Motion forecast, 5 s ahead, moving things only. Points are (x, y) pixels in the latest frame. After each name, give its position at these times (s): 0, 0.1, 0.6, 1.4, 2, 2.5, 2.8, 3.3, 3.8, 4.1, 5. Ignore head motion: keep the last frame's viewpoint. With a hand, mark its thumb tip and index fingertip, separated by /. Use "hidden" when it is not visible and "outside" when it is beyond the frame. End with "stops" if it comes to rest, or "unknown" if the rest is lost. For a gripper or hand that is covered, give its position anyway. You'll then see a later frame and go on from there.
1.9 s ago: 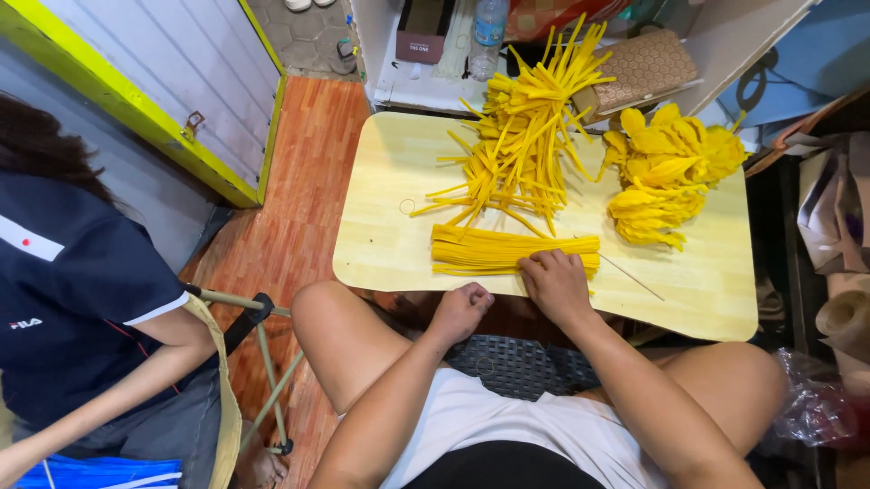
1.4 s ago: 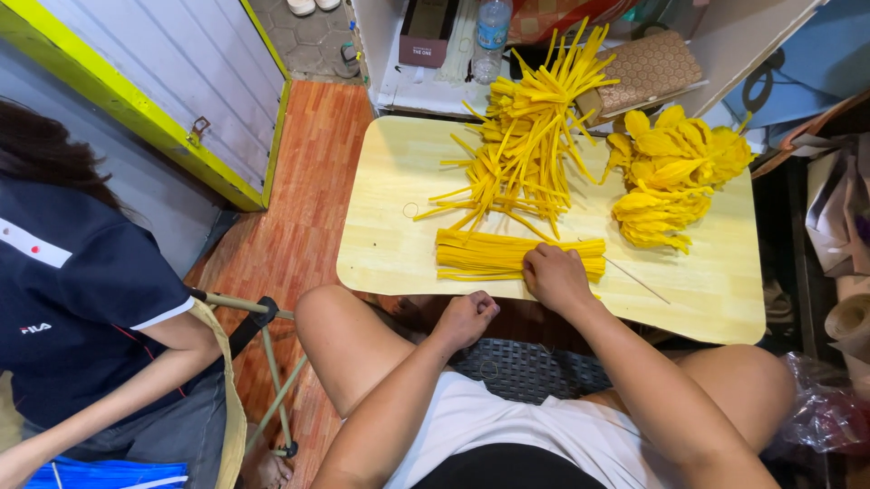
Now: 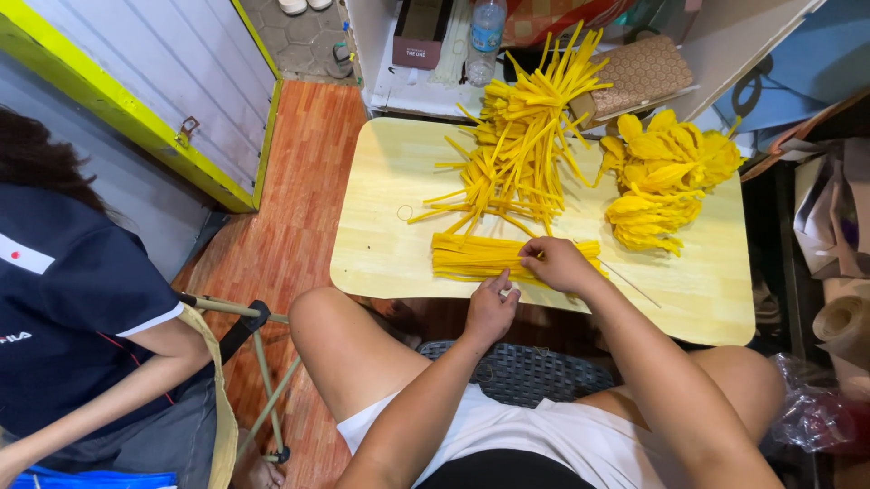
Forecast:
small bunch of yellow pipe cleaners: (522, 255) (527, 253) (510, 331) (488, 305) (488, 320) (489, 330) (494, 335) (500, 307) (496, 298) (489, 302) (493, 313)
left hand: (516, 292)/(507, 269) (518, 293)/(508, 271) (454, 251)/(467, 255) (480, 269)/(494, 272) (473, 267)/(473, 277) (483, 278)/(481, 288) (494, 288)/(491, 297) (504, 289)/(515, 301) (491, 285)/(504, 298) (479, 272)/(488, 289) (483, 283)/(488, 297)
right hand: (524, 261)/(523, 258) (531, 256)/(529, 252) (512, 346)/(508, 323) (493, 316)/(491, 327) (486, 338)/(485, 328) (511, 330)/(499, 315) (505, 333)/(487, 329) (501, 325)/(496, 313) (493, 318)/(493, 313) (495, 313)/(495, 306) (496, 322)/(505, 313)

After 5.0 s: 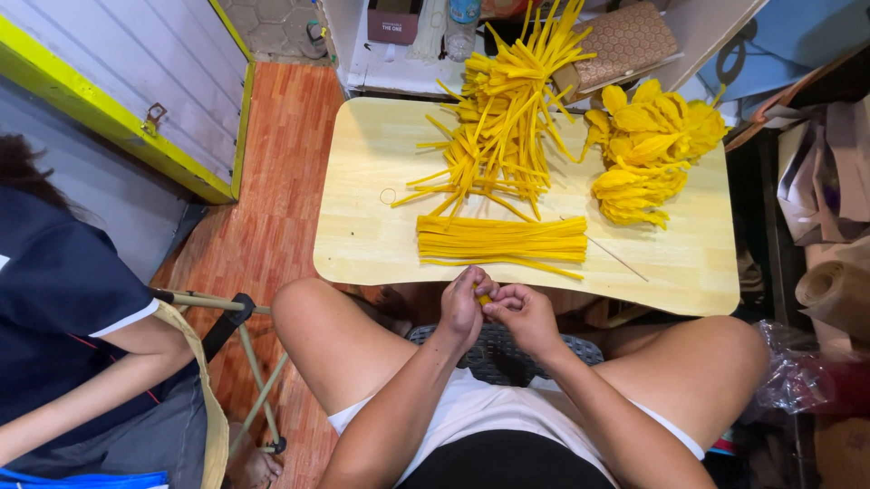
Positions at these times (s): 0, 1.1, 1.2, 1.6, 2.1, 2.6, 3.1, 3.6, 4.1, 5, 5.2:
small bunch of yellow pipe cleaners: (483, 297) (433, 261) (427, 256) (444, 247) (452, 250) (467, 254) (465, 264) (469, 261) (465, 261) (486, 267) (498, 272)
single yellow pipe cleaner: (508, 262) (504, 260) (502, 260) (512, 259) (520, 262) (522, 269) (522, 273) (515, 271) (512, 273) (555, 289) (534, 327)
left hand: (471, 268)/(476, 282) (432, 253)/(444, 251) (425, 252)/(435, 249) (439, 249)/(456, 244) (447, 252)/(463, 246) (468, 257)/(477, 242) (462, 252)/(478, 242) (470, 258)/(478, 246) (482, 268)/(486, 255) (497, 266)/(503, 272) (516, 281)/(520, 287)
right hand: (485, 307)/(495, 297) (456, 270)/(459, 274) (464, 266)/(464, 269) (481, 257)/(478, 255) (473, 259)/(472, 257) (482, 252)/(482, 252) (480, 258)/(479, 259) (494, 260)/(502, 245) (491, 267)/(501, 249) (630, 232)/(618, 227) (515, 266)/(516, 258)

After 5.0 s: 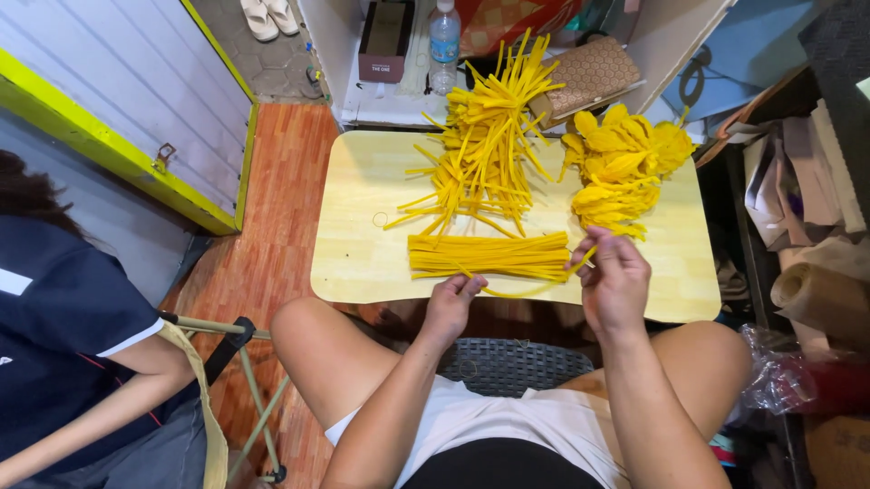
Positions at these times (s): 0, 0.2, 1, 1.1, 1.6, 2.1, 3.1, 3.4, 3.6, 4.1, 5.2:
small bunch of yellow pipe cleaners: (470, 277) (482, 281) (523, 276) (535, 277) (541, 301) (535, 317) (521, 349) (506, 321) (507, 318) (513, 331) (470, 217)
single yellow pipe cleaner: (533, 292) (516, 330) (544, 261) (550, 262) (553, 291) (594, 294) (576, 377) (539, 352) (526, 361) (550, 347) (475, 237)
left hand: (481, 276)/(487, 281) (499, 288)/(503, 295) (511, 287)/(523, 288) (518, 294)/(530, 300) (524, 314)/(532, 324) (501, 308)/(497, 310) (510, 339)/(509, 358) (496, 328)/(497, 319) (497, 326)/(493, 321) (505, 332)/(503, 337) (392, 245)/(405, 244)
right hand: (598, 236)/(587, 232) (497, 274)/(498, 267) (582, 221)/(573, 224) (590, 223)/(581, 225) (607, 227)/(601, 233) (509, 304)/(517, 302) (521, 348)/(506, 339) (524, 313)/(522, 308) (507, 320)/(505, 322) (521, 330)/(514, 328) (469, 186)/(467, 194)

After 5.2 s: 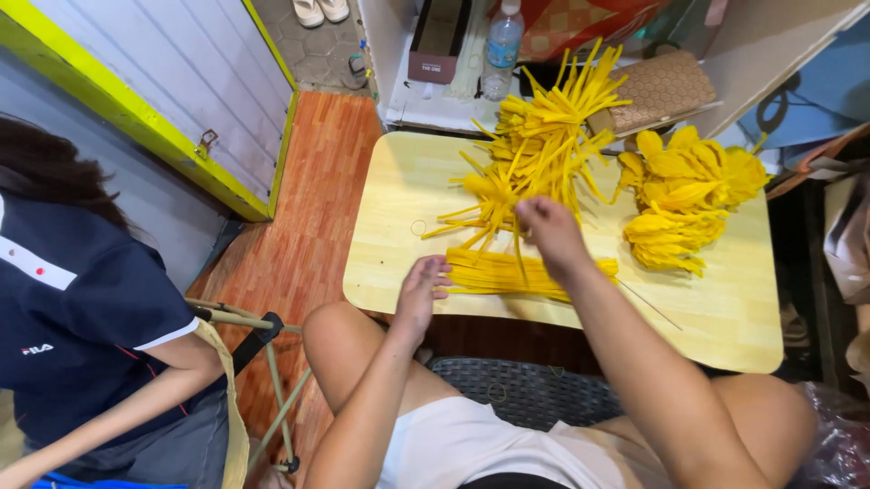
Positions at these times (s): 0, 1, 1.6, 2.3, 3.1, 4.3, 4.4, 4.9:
small bunch of yellow pipe cleaners: hidden hidden hidden (525, 275) (539, 263) (531, 339) (529, 340) (516, 347)
left hand: (432, 259)/(444, 258) (505, 336)/(505, 335) (503, 331)/(505, 330) (516, 312)/(514, 284) (523, 280)/(524, 262) (528, 309)/(549, 323) (523, 303)/(542, 329) (497, 287)/(506, 312)
right hand: (520, 205)/(517, 213) (527, 276)/(526, 271) (523, 278)/(527, 278) (519, 277)/(521, 279) (551, 275)/(544, 264) (530, 353)/(525, 362) (531, 352)/(524, 360) (516, 365)/(517, 351)

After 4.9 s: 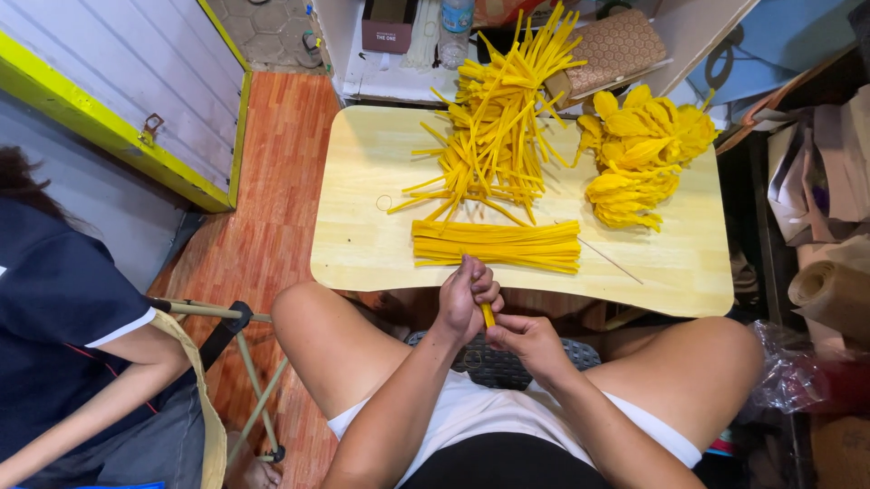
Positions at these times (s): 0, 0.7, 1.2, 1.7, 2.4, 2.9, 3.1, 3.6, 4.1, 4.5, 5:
small bunch of yellow pipe cleaners: (487, 311) (482, 318) (488, 315) (492, 316) (499, 297) (496, 300) (494, 300) (492, 301) (491, 302) (503, 307) (480, 275)
left hand: (463, 253)/(474, 277) (469, 257)/(468, 286) (486, 264)/(483, 290) (494, 269)/(491, 292) (497, 271)/(512, 303) (495, 272)/(499, 298) (490, 271)/(496, 299) (489, 269)/(519, 295) (488, 270)/(516, 296) (515, 294)/(511, 293) (473, 277)/(482, 287)
right hand: (488, 328)/(488, 316) (486, 341)/(484, 337) (500, 333)/(483, 324) (500, 326)/(486, 316) (496, 312)/(491, 306) (496, 309)/(492, 309) (494, 308)/(493, 297) (492, 315)/(489, 314) (491, 316)/(490, 315) (514, 318)/(519, 301) (504, 256)/(503, 246)

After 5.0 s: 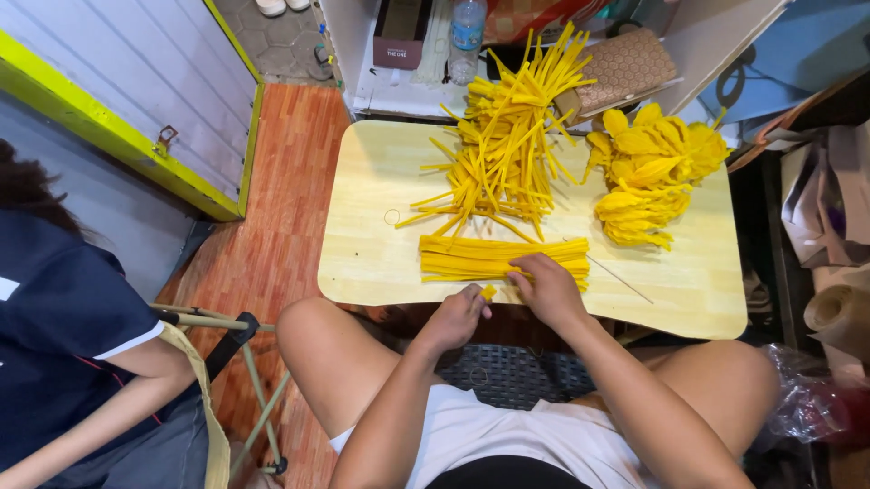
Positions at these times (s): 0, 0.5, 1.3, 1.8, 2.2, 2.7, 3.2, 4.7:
small bunch of yellow pipe cleaners: (488, 292) (462, 279) (571, 330) (591, 282) (570, 286) (567, 292) (571, 292) (544, 282)
single yellow pipe cleaner: hidden (537, 269) (619, 365) (666, 323) (618, 324) (600, 314) (603, 318) (584, 307)
left hand: (481, 295)/(489, 304) (465, 271)/(478, 277) (569, 332)/(579, 343) (589, 278)/(603, 290) (563, 283)/(580, 290) (559, 287)/(581, 289) (566, 292)/(585, 283) (545, 287)/(548, 281)
right hand: (512, 274)/(511, 264) (512, 259)/(511, 254) (662, 292)/(633, 286) (640, 300)/(643, 295) (598, 309)/(601, 300) (583, 296)/(579, 295) (581, 296)/(578, 295) (580, 310)/(581, 303)

